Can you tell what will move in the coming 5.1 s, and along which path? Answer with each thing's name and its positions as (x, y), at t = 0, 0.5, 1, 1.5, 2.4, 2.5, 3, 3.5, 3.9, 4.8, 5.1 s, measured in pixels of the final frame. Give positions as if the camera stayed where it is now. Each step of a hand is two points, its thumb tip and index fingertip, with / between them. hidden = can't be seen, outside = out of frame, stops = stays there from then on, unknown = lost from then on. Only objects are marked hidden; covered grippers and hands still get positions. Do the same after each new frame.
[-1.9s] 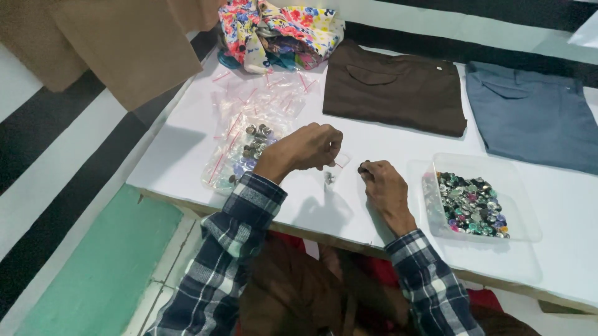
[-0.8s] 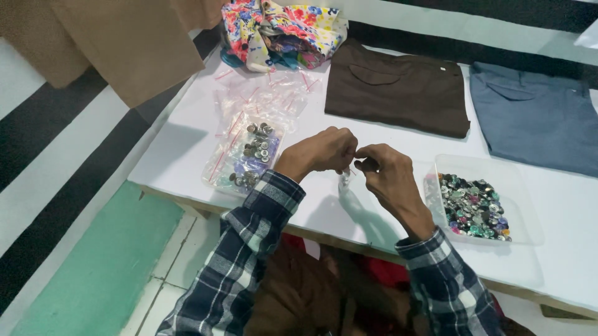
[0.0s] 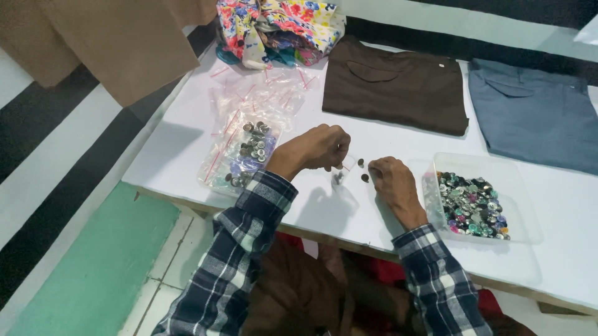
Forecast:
small clear zip bag of buttons: (341, 173) (337, 171) (336, 170) (337, 167) (345, 172) (348, 171) (369, 166) (375, 172) (374, 179) (250, 156) (238, 164)
dark round button: (361, 162) (358, 162) (369, 149) hidden hidden hidden hidden hidden hidden hidden hidden
left hand: (338, 166)/(338, 164) (335, 165)/(335, 163) (338, 161)/(337, 160) (335, 157)/(334, 156) (344, 159)/(345, 160) (348, 160)/(349, 162) (371, 169)/(370, 123) (378, 171)/(383, 149) (374, 169)/(377, 165) (234, 145)/(229, 137) (218, 157)/(214, 157)
right hand: (376, 173)/(368, 165) (364, 165)/(356, 159) (373, 153)/(368, 142) (370, 161)/(366, 150) (355, 166)/(360, 158) (359, 171)/(360, 158) (387, 166)/(384, 146) (391, 157)/(392, 151) (380, 167)/(378, 162) (261, 155)/(271, 141) (245, 167)/(258, 148)

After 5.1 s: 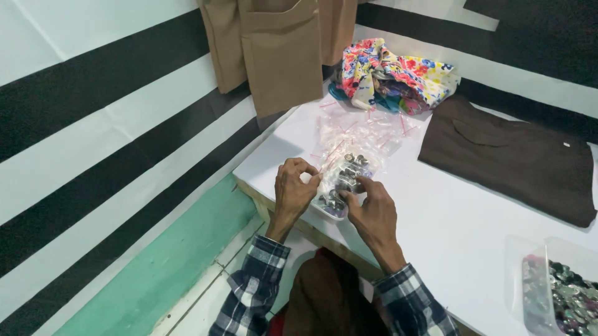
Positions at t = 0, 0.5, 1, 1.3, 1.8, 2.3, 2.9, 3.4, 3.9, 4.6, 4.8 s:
left hand: (320, 176)/(316, 175) (324, 174)/(323, 154) (338, 168)/(341, 155) (337, 170)/(341, 157) (340, 159)/(336, 141) (548, 279)/(564, 273) (557, 277)/(561, 281) (568, 286)/(572, 287) (566, 276)/(572, 272) (576, 293)/outside (584, 296)/(594, 287)
right hand: (343, 192)/(358, 178) (340, 196)/(349, 174) (346, 183)/(360, 160) (344, 181)/(358, 159) (367, 185)/(384, 157) outside/(595, 269) outside/(583, 302) outside/(594, 303) (567, 309)/(558, 301) (595, 299)/(579, 291) outside/(579, 291)

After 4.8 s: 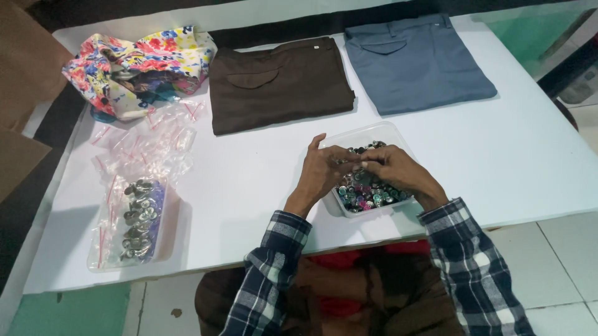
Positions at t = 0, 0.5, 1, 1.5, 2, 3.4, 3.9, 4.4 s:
left hand: (358, 169)/(360, 158) (351, 164)/(351, 148) (354, 163)/(357, 150) (353, 161)/(356, 155) stops
right hand: (366, 166)/(354, 167) (358, 187)/(353, 183) (369, 160)/(364, 153) (369, 155)/(364, 146) (366, 167)/(354, 156) (375, 179)/(367, 168) (381, 158)/(376, 147) (377, 167)/(367, 165)

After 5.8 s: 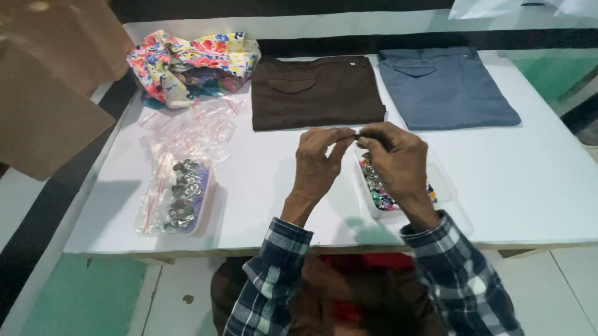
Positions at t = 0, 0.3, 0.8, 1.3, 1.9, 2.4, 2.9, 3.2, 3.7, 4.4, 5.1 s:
dark metal-backed button: (355, 136) (307, 158) (316, 168) stops
dark metal-backed button: (359, 137) (311, 158) (328, 167) (323, 171) stops
left hand: (351, 138)/(353, 133) (306, 159)/(307, 156) (313, 171)/(315, 167) (316, 173)/(321, 168) (316, 173)/(317, 165) (317, 173)/(317, 164) (315, 175)/(314, 163) (315, 177)/(314, 164) (345, 160)/(343, 152) (390, 179)/(400, 175) (406, 172)/(411, 171)
right hand: (363, 138)/(360, 130) (312, 158)/(310, 155) (330, 169)/(331, 164) (327, 172)/(327, 168) (328, 171)/(325, 165) (327, 173)/(326, 163) (326, 176)/(328, 161) (325, 175)/(328, 161) (345, 195)/(343, 183) (423, 178)/(417, 172) (438, 167)/(429, 167)

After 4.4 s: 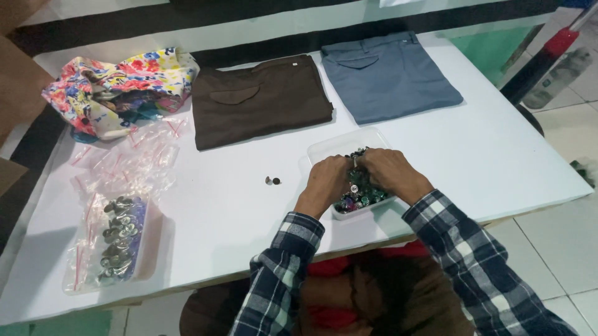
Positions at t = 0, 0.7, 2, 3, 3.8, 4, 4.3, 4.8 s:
dark metal-backed button: hidden hidden (367, 153) (268, 202) (266, 190) stops
dark metal-backed button: hidden hidden (371, 154) (281, 198) (274, 189) stops
left hand: (342, 179)/(351, 173) (357, 169)/(363, 167) (370, 155)/(371, 148) (266, 203)/(266, 196) (268, 194)/(264, 187) (270, 193)/(264, 187) (269, 196)/(261, 187) (336, 183)/(349, 180)
right hand: (373, 173)/(368, 167) (383, 160)/(376, 161) (372, 157)/(369, 150) (282, 197)/(281, 193) (279, 191)/(278, 178) (281, 189)/(279, 177) (281, 191)/(281, 178) (374, 183)/(359, 178)

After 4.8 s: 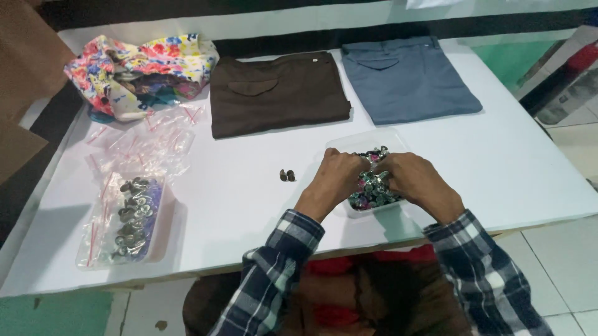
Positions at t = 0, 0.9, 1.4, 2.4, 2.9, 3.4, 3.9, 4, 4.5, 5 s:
left hand: (353, 175)/(367, 173) (355, 172)/(357, 172) (350, 168)/(360, 163) (354, 163)/(362, 155) (352, 165)/(362, 155) (352, 165)/(361, 155) (351, 164)/(361, 157) (350, 163)/(361, 155) (363, 165)/(370, 156) (365, 164)/(368, 160)
right hand: (391, 179)/(376, 173) (381, 170)/(377, 164) (384, 181)/(378, 175) (379, 177)/(373, 172) (371, 177)/(369, 173) (375, 180)/(374, 176) (380, 183)/(375, 175) (379, 174)/(371, 171) (371, 158)/(367, 165) (372, 155)/(371, 168)

